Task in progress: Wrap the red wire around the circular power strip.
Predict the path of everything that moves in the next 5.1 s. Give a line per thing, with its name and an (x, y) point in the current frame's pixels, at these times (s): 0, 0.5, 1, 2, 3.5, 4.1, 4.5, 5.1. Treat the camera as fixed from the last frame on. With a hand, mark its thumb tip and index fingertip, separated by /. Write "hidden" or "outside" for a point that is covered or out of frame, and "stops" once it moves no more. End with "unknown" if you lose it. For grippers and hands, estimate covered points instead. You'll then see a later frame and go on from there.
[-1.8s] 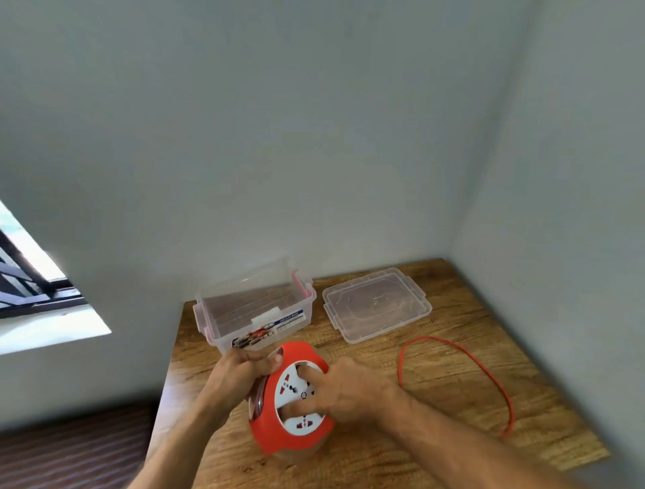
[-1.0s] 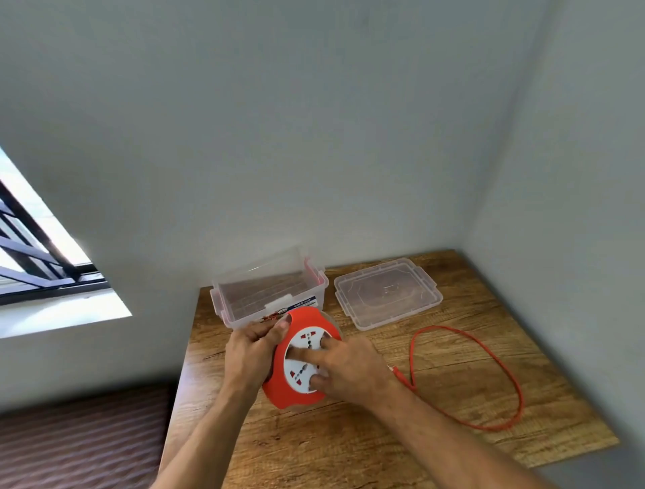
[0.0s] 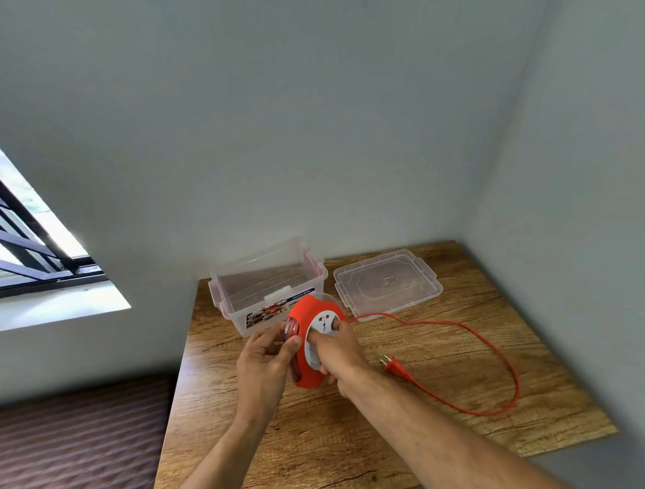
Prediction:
red circular power strip with cord: (315, 341) (301, 337) (298, 367) (300, 328) (291, 380) (292, 340) (296, 338) (286, 358)
left hand: (297, 337)/(293, 320) (274, 310)/(278, 326) (295, 317)/(292, 333) (277, 306)/(284, 316) (292, 326)/(290, 346) (275, 306)/(270, 344) (281, 314)/(281, 331) (272, 316)/(274, 330)
right hand: (307, 328)/(326, 317) (326, 344)/(304, 319) (332, 380)/(290, 376) (288, 324)/(313, 303) (314, 392)/(281, 381) (283, 344)/(305, 312) (294, 321)/(302, 333) (321, 373)/(290, 354)

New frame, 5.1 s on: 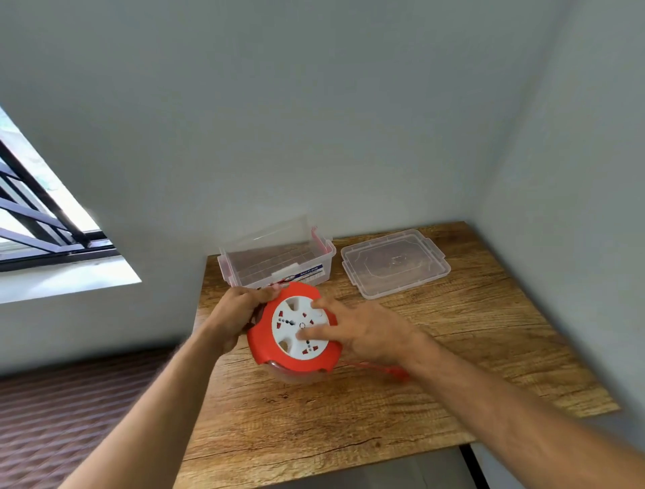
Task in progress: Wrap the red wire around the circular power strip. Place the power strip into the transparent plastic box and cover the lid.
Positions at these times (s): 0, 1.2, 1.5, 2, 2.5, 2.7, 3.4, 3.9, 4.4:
red circular power strip with cord: (295, 330) (304, 318) (321, 341) (320, 328) (310, 290) (290, 254) (275, 246) (278, 264) (277, 264)
left hand: (282, 289)/(283, 303) (286, 286)/(292, 292) (306, 329)/(307, 340) (299, 341)/(307, 341) (281, 290)/(286, 293) (252, 250)/(264, 257) (257, 236)/(244, 231) (264, 252)/(260, 238) (268, 248)/(252, 234)
right hand: (330, 345)/(299, 326) (301, 339)/(293, 298) (330, 346)/(305, 326) (337, 311)/(350, 305) (327, 282)/(329, 273) (306, 245)/(308, 238) (286, 239)/(291, 230) (294, 248)/(299, 248) (304, 250)/(306, 250)

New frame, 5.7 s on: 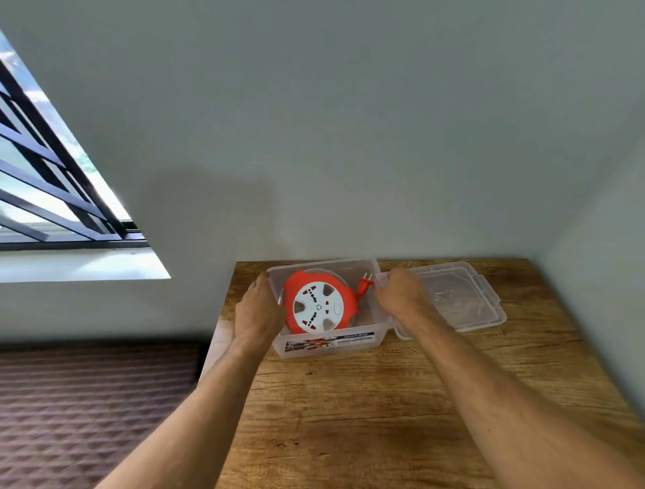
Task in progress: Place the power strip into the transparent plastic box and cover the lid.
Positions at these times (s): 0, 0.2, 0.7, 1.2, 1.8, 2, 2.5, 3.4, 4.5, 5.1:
transparent plastic box: (326, 309) (351, 331) (376, 366) (370, 357) (369, 351) stops
transparent plastic lid: (450, 298) (450, 298) (450, 298) (450, 298) (455, 291) (456, 273) (417, 216) (369, 326) (368, 332) (364, 323)
left hand: (287, 296)/(274, 277) (305, 315)/(290, 294) (325, 349)/(305, 318) (321, 326)/(298, 301) (314, 318)/(304, 297) (304, 324)/(302, 295) (292, 282)/(302, 284) (305, 326)/(297, 317) (306, 332)/(311, 341) (309, 328)/(294, 315)
right hand: (375, 287)/(379, 292) (393, 313)/(406, 316) (418, 345)/(430, 345) (440, 325)/(437, 319) (421, 329)/(425, 318) (444, 287)/(448, 282) (475, 236)/(481, 246) (435, 329)/(439, 325) (428, 335)/(441, 328) (426, 309)/(430, 306)

